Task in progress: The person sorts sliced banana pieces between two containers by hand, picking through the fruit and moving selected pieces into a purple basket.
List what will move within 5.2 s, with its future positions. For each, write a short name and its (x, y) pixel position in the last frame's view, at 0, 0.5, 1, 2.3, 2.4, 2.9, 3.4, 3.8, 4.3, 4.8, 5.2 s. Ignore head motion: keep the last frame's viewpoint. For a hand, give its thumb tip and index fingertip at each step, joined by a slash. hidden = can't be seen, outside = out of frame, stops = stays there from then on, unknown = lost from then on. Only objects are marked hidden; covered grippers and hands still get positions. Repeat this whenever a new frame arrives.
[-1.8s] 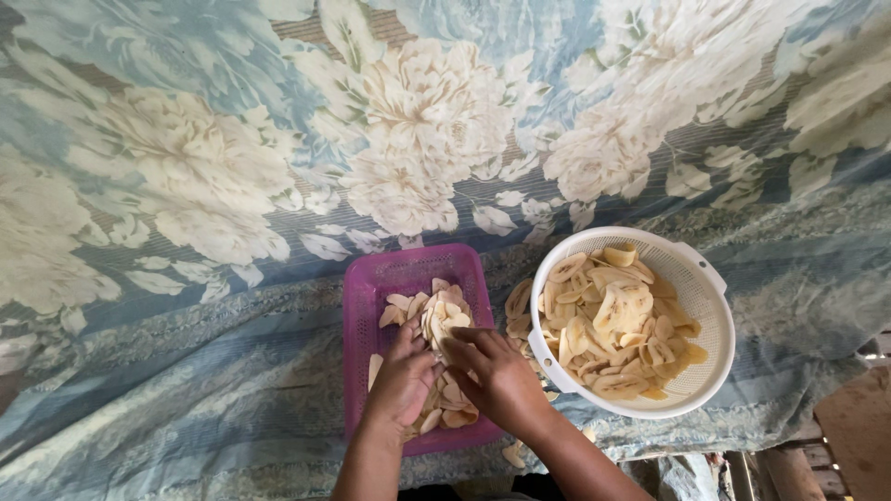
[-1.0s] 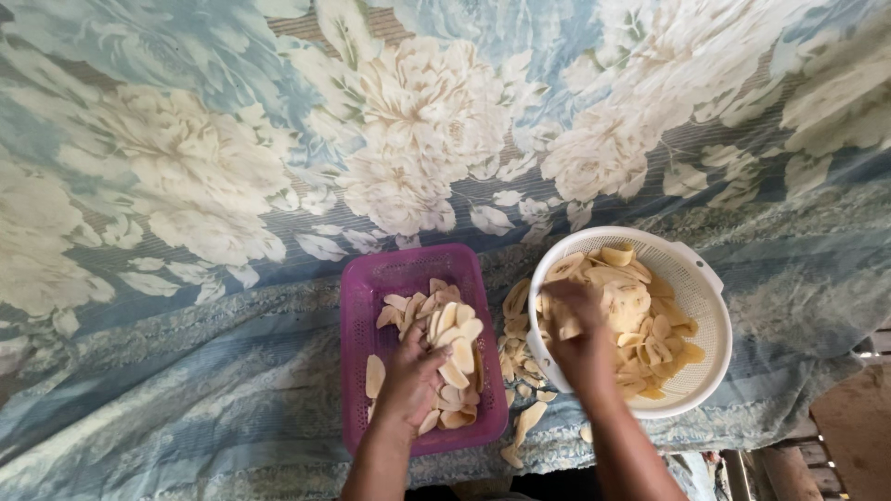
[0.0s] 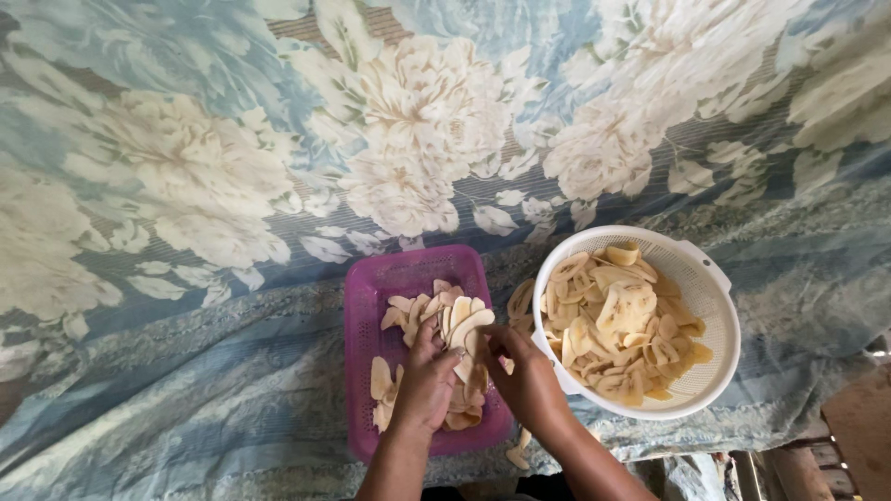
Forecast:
handful of banana slices: (464, 331) (450, 322) (455, 327) (478, 343) (479, 342) (469, 318) (468, 309) (484, 323) (485, 318) (493, 325) (495, 325)
left hand: (457, 349)/(446, 312) (440, 333)/(435, 297) (448, 339)/(442, 300) (481, 344)/(476, 316) (481, 344)/(476, 316) (466, 330)/(460, 294) (469, 314)/(461, 292) (495, 332)/(489, 308) (482, 335)/(479, 299) (493, 330)/(493, 309) (498, 334)/(493, 310)
right hand: (484, 362)/(483, 332) (570, 306)/(570, 292) (542, 317)/(539, 297) (499, 350)/(492, 331) (499, 345)/(492, 327) (560, 318)/(554, 301) (600, 310)/(598, 291) (512, 335)/(511, 315) (561, 318)/(560, 293) (522, 328)/(517, 309) (513, 343)/(510, 323)

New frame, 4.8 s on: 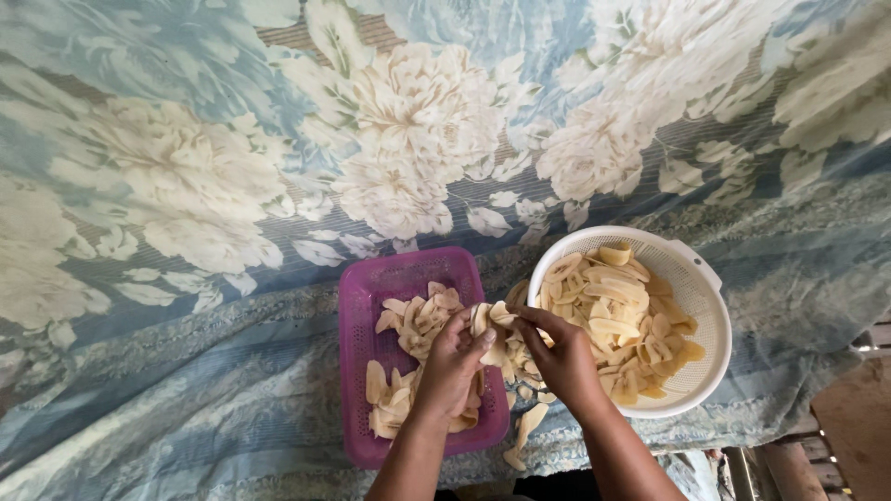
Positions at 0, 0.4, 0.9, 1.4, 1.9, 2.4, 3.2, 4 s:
handful of banana slices: (490, 326) (493, 325) (499, 328) (513, 324) (512, 316) (521, 324) (512, 329) (511, 286)
left hand: (491, 331)/(490, 310) (495, 334)/(490, 310) (495, 342)/(496, 307) (521, 337)/(521, 314) (508, 327)/(521, 316) (506, 325)/(519, 310) (497, 312)/(515, 316) (504, 268)/(512, 263)
right hand: (520, 328)/(514, 309) (510, 343)/(507, 324) (584, 291)/(580, 279) (539, 313)/(539, 286) (550, 310)/(551, 288) (535, 316)/(530, 299) (514, 332)/(513, 313) (588, 278)/(594, 261)

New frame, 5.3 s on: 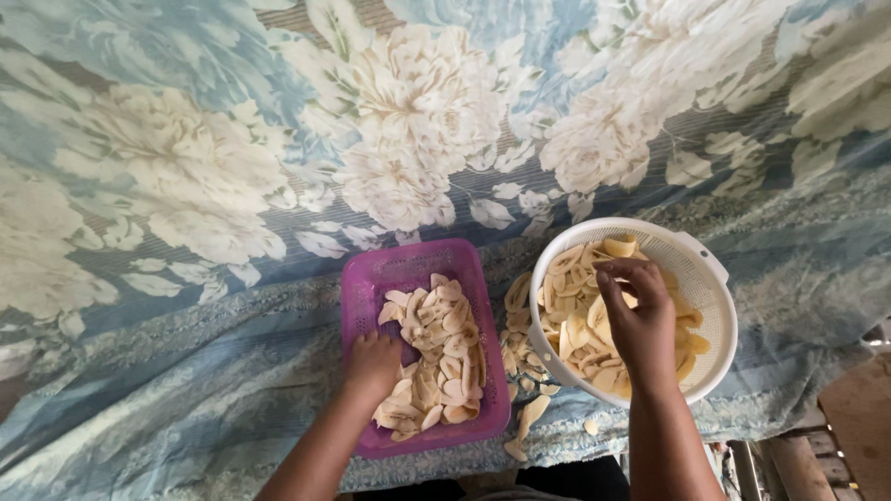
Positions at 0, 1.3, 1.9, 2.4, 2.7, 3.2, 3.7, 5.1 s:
large clump of banana slices: hidden hidden (437, 354) (449, 353) (452, 352) (445, 363) (441, 320) (470, 321)
left hand: (391, 362)/(393, 351) (447, 319)/(439, 304) (448, 365)/(429, 358) (463, 360)/(436, 337) (463, 361)/(435, 337) (442, 363)/(429, 340) (433, 325)/(433, 299) (488, 344)/(482, 309)
right hand: (603, 275)/(599, 270) (547, 300)/(541, 285) (601, 287)/(601, 273) (594, 288)/(591, 273) (592, 284)/(590, 271) (573, 295)/(569, 287) (477, 332)/(479, 305) (493, 331)/(492, 302)

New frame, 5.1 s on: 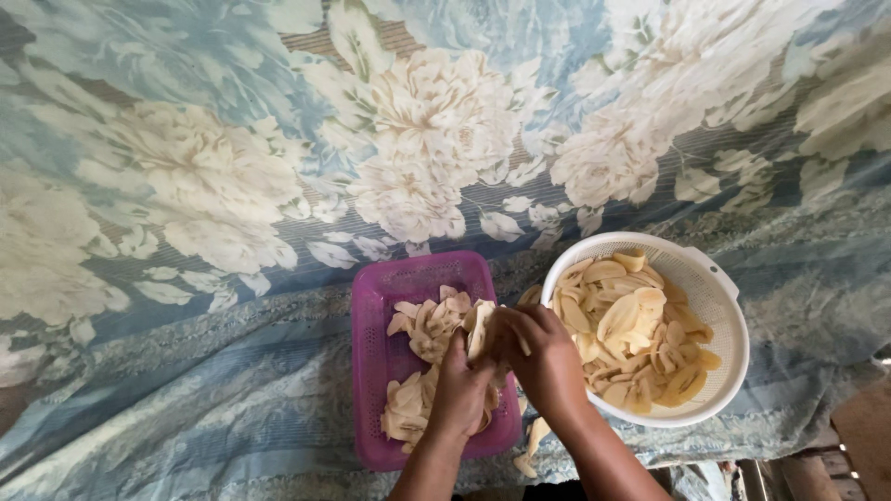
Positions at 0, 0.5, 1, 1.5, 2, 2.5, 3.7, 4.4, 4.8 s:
large clump of banana slices: (480, 331) (498, 337) (491, 335) (514, 376) (522, 377) (498, 341) (482, 331) stops
left hand: (498, 355)/(492, 320) (498, 348)/(490, 319) (477, 338)/(484, 317) (509, 372)/(518, 349) (513, 394)/(523, 357) (502, 367)/(507, 333) (477, 339)/(471, 313) (497, 344)/(485, 315) (504, 347)/(486, 313)
right hand: (504, 341)/(502, 312) (566, 317)/(561, 298) (544, 348)/(548, 338) (530, 370)/(516, 348) (561, 336)/(550, 320) (512, 383)/(498, 350) (510, 360)/(499, 342) (516, 352)/(513, 338) (521, 353)/(515, 336)

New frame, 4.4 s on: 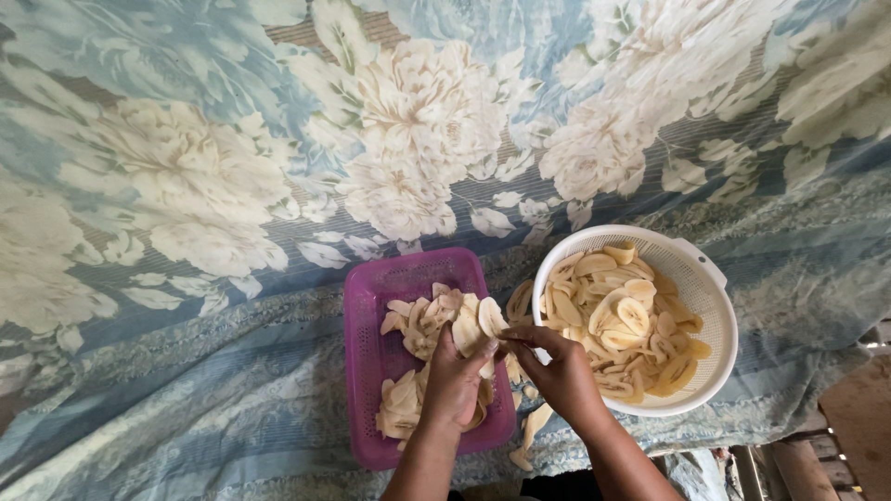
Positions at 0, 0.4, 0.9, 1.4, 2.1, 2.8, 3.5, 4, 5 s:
large clump of banana slices: (477, 324) (480, 324) (483, 326) (481, 327) (496, 322) (500, 324) (495, 323) (480, 318) (489, 310)
left hand: (492, 342)/(479, 313) (498, 345)/(481, 311) (477, 332)/(472, 306) (472, 334)/(471, 304) (492, 370)/(489, 309) (502, 358)/(496, 308) (505, 349)/(490, 309) (480, 334)/(471, 298) (466, 330)/(477, 319)
right hand: (511, 349)/(508, 335) (516, 350)/(510, 333) (602, 305)/(606, 290) (558, 330)/(551, 317) (511, 374)/(492, 350) (529, 346)/(530, 322) (560, 335)/(557, 319) (594, 334)/(596, 319) (506, 373)/(484, 344)

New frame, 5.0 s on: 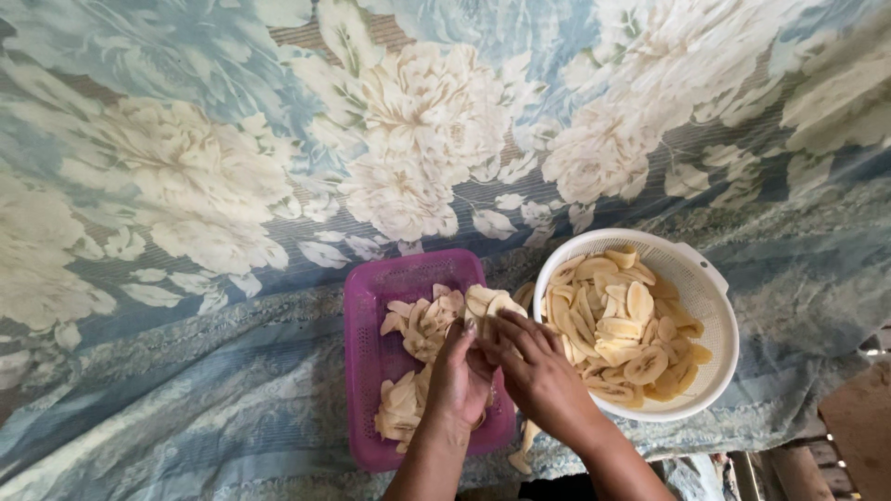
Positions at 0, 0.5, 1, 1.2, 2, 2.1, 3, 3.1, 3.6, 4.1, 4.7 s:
large clump of banana slices: (490, 310) (487, 321) (496, 315) (500, 328) (522, 323) (523, 324) (504, 321) (499, 320) (498, 314) (513, 291) (524, 288)
left hand: (467, 330)/(477, 319) (471, 328)/(474, 303) (492, 332)/(493, 310) (485, 332)/(493, 314) (521, 350)/(520, 321) (524, 354)/(520, 320) (491, 329)/(501, 314) (493, 331)/(499, 313) (481, 323)/(489, 318) (503, 298)/(507, 290) (513, 296)/(516, 285)
right hand: (507, 373)/(485, 344) (632, 308)/(621, 294) (516, 347)/(508, 324) (543, 329)/(535, 314) (511, 334)/(532, 304) (512, 333)/(534, 303) (541, 335)/(544, 308) (515, 339)/(521, 310) (512, 339)/(512, 322) (536, 299)/(537, 293) (578, 284)/(574, 273)

